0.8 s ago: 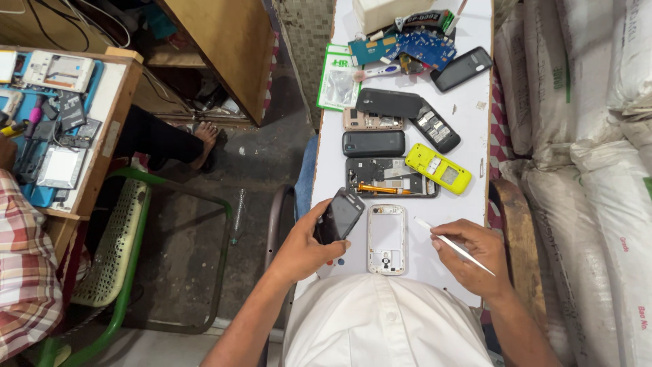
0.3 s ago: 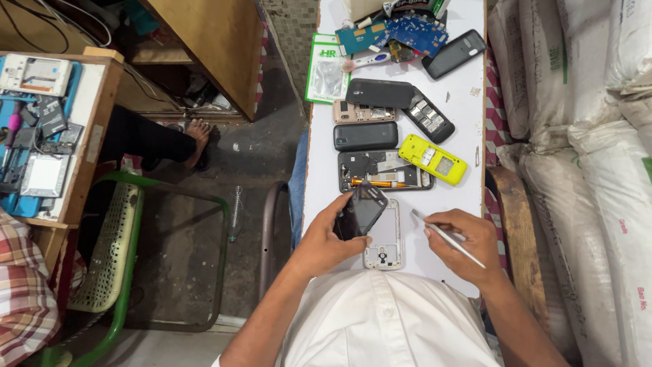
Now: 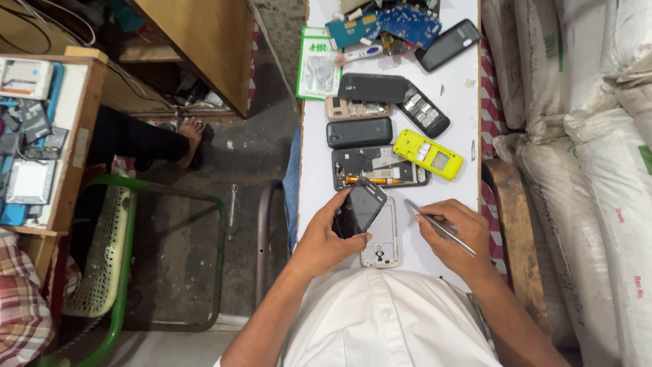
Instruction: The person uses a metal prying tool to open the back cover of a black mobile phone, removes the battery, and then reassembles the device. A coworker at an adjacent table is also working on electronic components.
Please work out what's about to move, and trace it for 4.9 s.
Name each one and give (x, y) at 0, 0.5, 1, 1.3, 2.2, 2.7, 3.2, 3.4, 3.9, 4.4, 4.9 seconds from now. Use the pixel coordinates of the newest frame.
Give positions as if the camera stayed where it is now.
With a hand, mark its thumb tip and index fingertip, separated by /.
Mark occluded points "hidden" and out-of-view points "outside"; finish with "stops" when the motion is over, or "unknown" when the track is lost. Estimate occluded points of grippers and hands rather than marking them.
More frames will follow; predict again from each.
black touchscreen phone: (360, 210) (363, 200) (365, 201) stops
metal prying tool: (441, 228) (447, 221) (437, 224) (435, 227) (432, 228) (439, 228) (432, 220) (434, 219) (433, 218) (435, 217) (437, 227)
left hand: (368, 238)/(354, 192) (378, 229)/(367, 186) (381, 229)/(369, 183) (382, 228)/(366, 181) (382, 224)/(363, 180) (384, 223)/(361, 178) (381, 230)/(363, 184) (382, 229)/(363, 184) (382, 228)/(359, 182) (379, 226)/(359, 182) (383, 225)/(367, 179)
right hand: (420, 219)/(424, 210) (413, 211)/(409, 205) (402, 208)/(400, 201) (400, 210)/(399, 202) (396, 206)/(395, 198) (399, 204)/(399, 195) (400, 202)/(401, 196) (401, 202)/(402, 196) (401, 201)/(401, 195) (402, 199)/(402, 192) (401, 205)/(401, 199)

